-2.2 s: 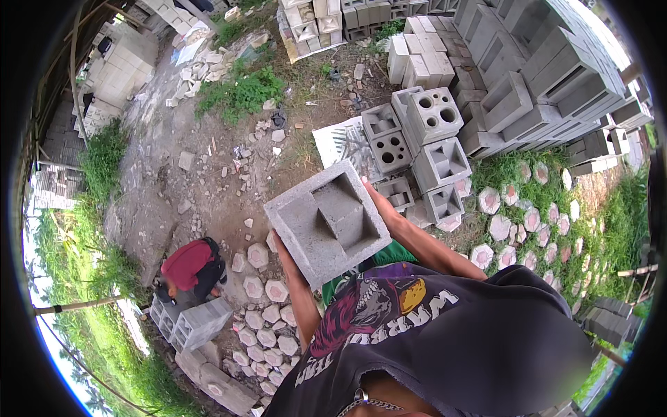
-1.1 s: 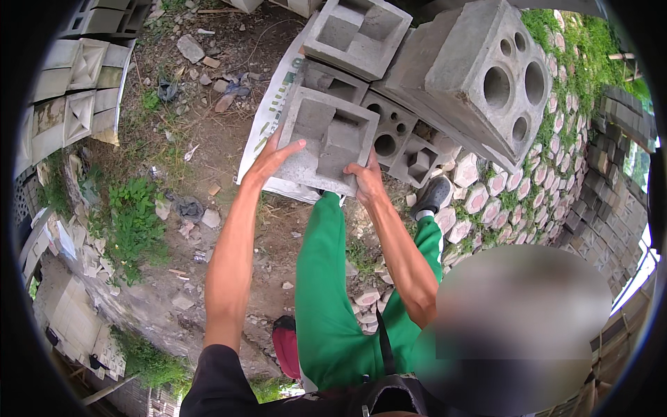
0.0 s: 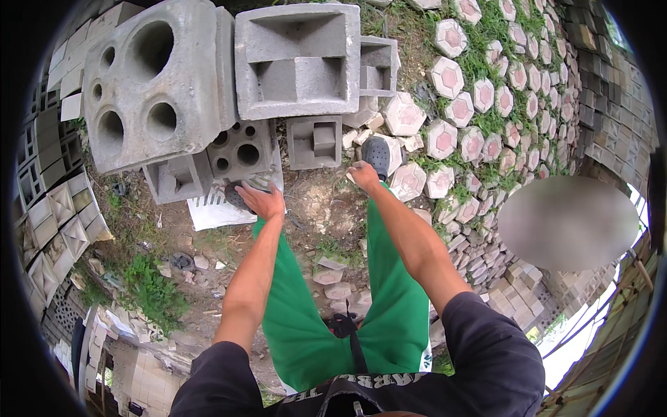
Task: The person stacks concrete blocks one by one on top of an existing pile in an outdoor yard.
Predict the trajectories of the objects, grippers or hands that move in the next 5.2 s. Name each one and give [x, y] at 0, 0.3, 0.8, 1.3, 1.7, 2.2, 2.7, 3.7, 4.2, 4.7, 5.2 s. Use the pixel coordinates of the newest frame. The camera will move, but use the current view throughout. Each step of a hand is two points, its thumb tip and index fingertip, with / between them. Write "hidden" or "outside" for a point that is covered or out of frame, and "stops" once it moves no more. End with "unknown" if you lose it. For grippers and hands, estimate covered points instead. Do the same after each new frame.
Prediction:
gray square concrete vent block: [376, 66] [376, 66] [374, 65] [355, 174] [195, 257] [99, 144] [117, 104] hidden hidden hidden hidden
left hand: [269, 184]/[241, 183] [344, 132]/[327, 135] [351, 86]/[346, 94] [361, 186]/[361, 195] [247, 264]/[247, 264] [129, 134]/[136, 135] [135, 113]/[142, 118] [597, 195]/[578, 204] [621, 129]/[608, 136] [624, 99]/[621, 94] [626, 83]/[622, 80]
right hand: [347, 168]/[354, 165] [386, 106]/[396, 109] [378, 77]/[384, 70] [397, 179]/[400, 169] [276, 240]/[282, 224] [152, 108]/[162, 93] [223, 225]/[228, 197] [561, 223]/[548, 221] [603, 153]/[595, 153] [623, 116]/[615, 117] [625, 107]/[622, 106]

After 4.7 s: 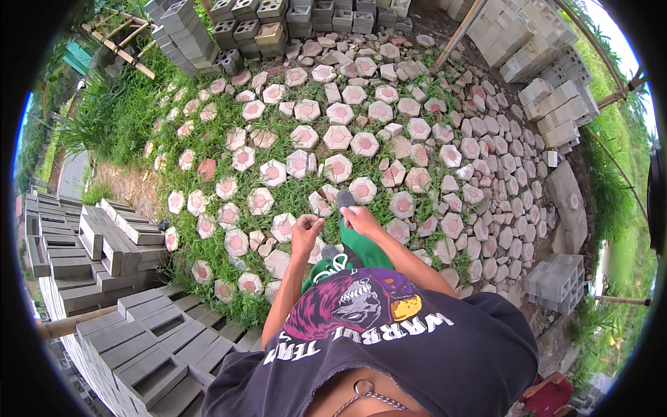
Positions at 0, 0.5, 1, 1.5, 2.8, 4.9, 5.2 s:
left hand: [322, 220]/[319, 221] [297, 126]/[297, 129] [327, 69]/[329, 81] [357, 13]/[357, 27] [407, 9]/[403, 10] [396, 31]/[394, 35] [399, 27]/[399, 32]
right hand: [342, 209]/[346, 223] [328, 116]/[331, 118] [365, 82]/[364, 98] [390, 40]/[385, 46] [429, 22]/[433, 23] [407, 31]/[411, 33] [411, 30]/[413, 32]

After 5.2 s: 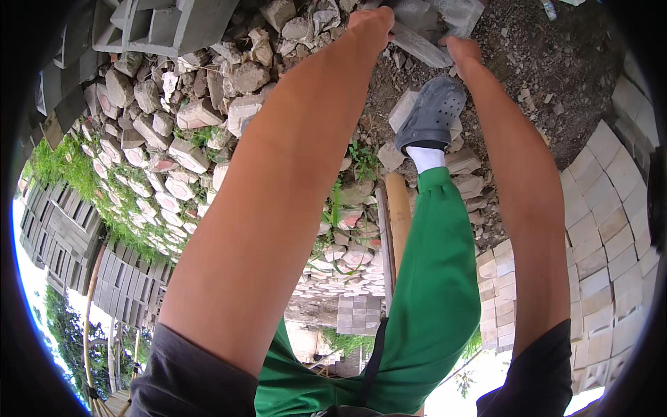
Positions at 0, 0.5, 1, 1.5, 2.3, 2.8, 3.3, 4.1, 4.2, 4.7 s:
stained square concrete vent block: [429, 25] [348, 108] [231, 331] [201, 399] [127, 388] [140, 394] [171, 384] [180, 362] [179, 360] [176, 348]
left hand: [391, 9]/[379, 18] [336, 119]/[336, 124] [226, 293]/[253, 264] [172, 328]/[226, 335] [144, 365]/[140, 348] [158, 375]/[151, 361] [189, 370]/[183, 356] [198, 355]/[193, 346] [196, 354]/[192, 346] [186, 340]/[184, 332]
right hand: [439, 40]/[450, 45] [407, 116]/[417, 117] [350, 327]/[377, 306] outside [73, 350]/[86, 336] [100, 346]/[111, 338] [144, 354]/[154, 349] [167, 343]/[173, 337] [167, 341]/[172, 335] [168, 334]/[169, 327]

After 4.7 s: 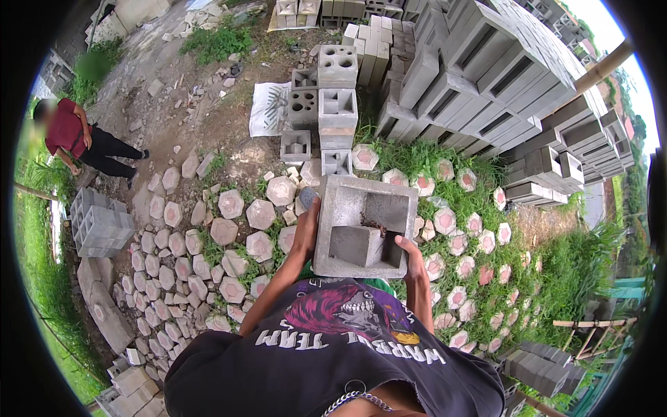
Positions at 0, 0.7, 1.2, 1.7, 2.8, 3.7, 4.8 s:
stained square concrete vent block: [365, 227] [334, 87] [337, 85] [341, 86] [337, 93] hidden hidden
left hand: [312, 198]/[327, 208] [300, 105]/[311, 122] [318, 117]/[311, 116] [322, 117]/[315, 112] [308, 219]/[329, 221] [338, 357]/[343, 353] outside
right hand: [398, 238]/[388, 231] [362, 132]/[362, 130] [354, 117]/[358, 110] [353, 112]/[361, 103] [324, 183]/[332, 188] [320, 348]/[318, 342] outside

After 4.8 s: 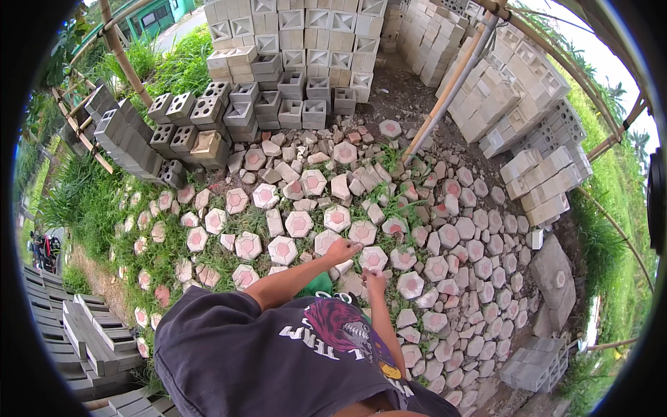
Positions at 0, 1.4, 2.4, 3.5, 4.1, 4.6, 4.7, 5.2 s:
smooth concrete vent block with curved openings: [344, 100] hidden hidden [348, 95] [348, 101] [350, 118] [341, 119] [273, 88]
left hand: [361, 247]/[349, 254] [331, 127]/[331, 132] [339, 93]/[339, 97] [341, 101]/[335, 98] [340, 109]/[338, 112] [354, 128]/[354, 133] [347, 130]/[347, 136] [280, 93]/[275, 110]
right hand: [364, 268]/[366, 272] [366, 137]/[366, 140] [364, 93]/[365, 94] [356, 98]/[361, 104] [353, 105]/[354, 105] [364, 119]/[362, 122] [356, 120]/[353, 123] [289, 80]/[281, 83]

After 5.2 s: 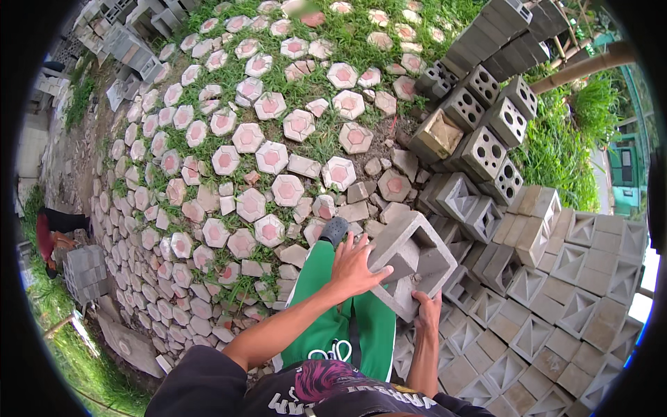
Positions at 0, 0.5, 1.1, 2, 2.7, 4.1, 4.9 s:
smooth concrete vent block with curved openings: [410, 264] [364, 162] [324, 22] [152, 27] [105, 59] [84, 82] [125, 86]
left hand: [386, 268]/[368, 242] [287, 130]/[325, 144] [263, 3]/[293, 23] [113, 49]/[135, 51] [87, 87]/[97, 81] [71, 97]/[78, 92] [117, 95]/[124, 95]
right hand: [414, 294]/[427, 277] [406, 191]/[407, 166] [366, 16]/[345, 28] outside/[174, 12] [109, 34]/[114, 47] [94, 61]/[96, 71] [127, 81]/[131, 80]

